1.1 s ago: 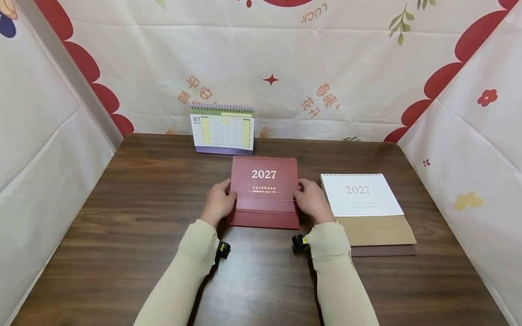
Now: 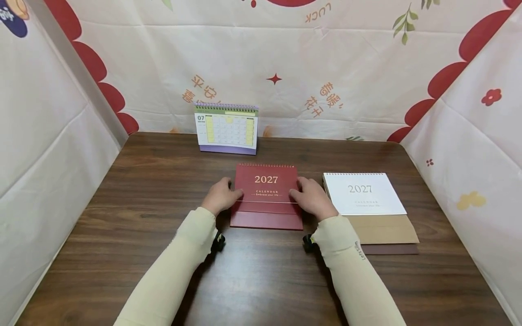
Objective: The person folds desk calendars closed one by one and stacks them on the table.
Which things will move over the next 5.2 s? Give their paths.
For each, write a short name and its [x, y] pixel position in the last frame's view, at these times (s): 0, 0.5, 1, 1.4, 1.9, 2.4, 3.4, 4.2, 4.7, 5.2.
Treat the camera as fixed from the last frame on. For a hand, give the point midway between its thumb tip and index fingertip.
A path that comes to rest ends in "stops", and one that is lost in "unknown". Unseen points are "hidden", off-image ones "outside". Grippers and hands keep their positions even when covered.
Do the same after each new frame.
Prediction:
red 2027 desk calendar: [266, 196] [266, 196] [267, 197] [267, 197] [267, 196] [267, 196] [276, 191] [339, 192] [376, 201] [370, 205]
left hand: [245, 186] [267, 189] unknown
right hand: [301, 184] [288, 182] [283, 185] [283, 186] [283, 186] [299, 178] [312, 176] [373, 176] unknown

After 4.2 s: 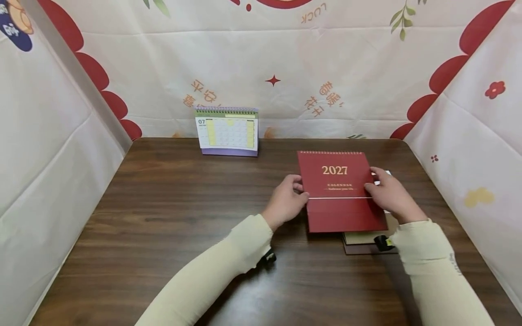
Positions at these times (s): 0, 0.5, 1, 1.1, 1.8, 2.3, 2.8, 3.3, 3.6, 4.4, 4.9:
red 2027 desk calendar: [339, 191] [376, 199] [370, 203] stops
purple 2027 desk calendar: [228, 131] [228, 131] [228, 131] [228, 131] [228, 131] [228, 131] [228, 131] [228, 131] [228, 132] [228, 149] [228, 155]
left hand: [313, 186] [355, 195] [366, 216] [366, 217] [313, 188] [206, 157] [170, 136] [204, 122] [210, 121] [214, 134] [216, 137]

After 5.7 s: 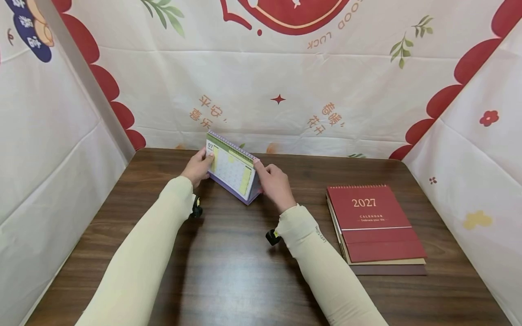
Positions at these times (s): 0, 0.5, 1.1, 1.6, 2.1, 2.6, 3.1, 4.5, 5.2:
left hand: [220, 148] [221, 148] [228, 139] stops
right hand: [266, 169] [267, 168] [264, 170] [260, 172] [259, 171] [259, 168] [257, 162] [252, 153] [252, 153]

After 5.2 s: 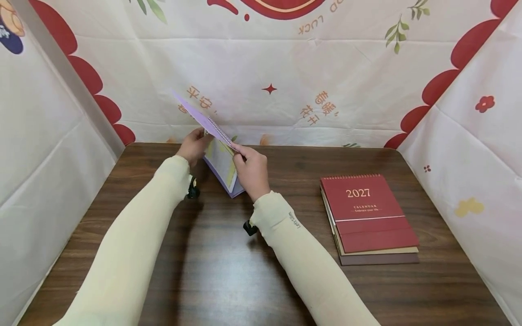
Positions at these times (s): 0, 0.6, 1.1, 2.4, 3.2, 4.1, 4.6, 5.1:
left hand: [219, 130] [180, 79] [201, 89] [220, 119] [223, 120] [222, 120] [221, 122] [212, 130]
right hand: [243, 147] [244, 148] [244, 148] [245, 151] [242, 151] [244, 156] [252, 164] [253, 162]

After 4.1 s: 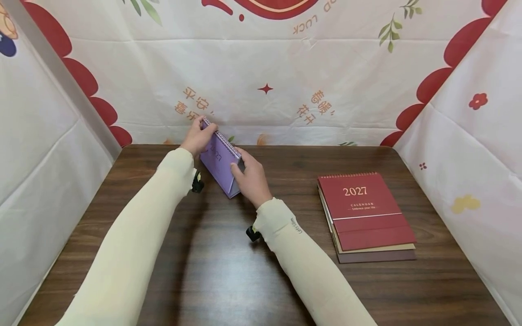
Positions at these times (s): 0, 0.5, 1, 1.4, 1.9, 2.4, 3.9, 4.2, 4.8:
purple 2027 desk calendar: [220, 159] [222, 160] [220, 161] [222, 156] [236, 154] [249, 159] [253, 172] [256, 174] [260, 200]
left hand: [219, 120] [218, 122] [209, 130] [200, 130] [208, 136] [219, 141] [221, 155] [228, 163] [235, 191]
right hand: [241, 155] [249, 163] [250, 161] [259, 155] [278, 144] [292, 140] [296, 162] [301, 166] [301, 190]

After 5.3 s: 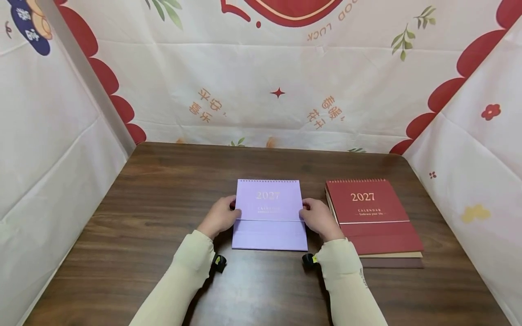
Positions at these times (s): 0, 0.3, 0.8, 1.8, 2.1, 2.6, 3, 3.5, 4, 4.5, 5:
purple 2027 desk calendar: [269, 214] [270, 214] [270, 214] [270, 215] [269, 215] [270, 216] [269, 215] [269, 215] [274, 208] [300, 199] [347, 197]
left hand: [249, 207] [247, 201] [268, 201] [270, 207] [271, 208] unknown
right hand: [310, 207] [312, 201] [295, 196] [289, 203] [290, 203] [290, 204] [306, 197] [308, 207] [313, 196] [340, 183] [384, 183]

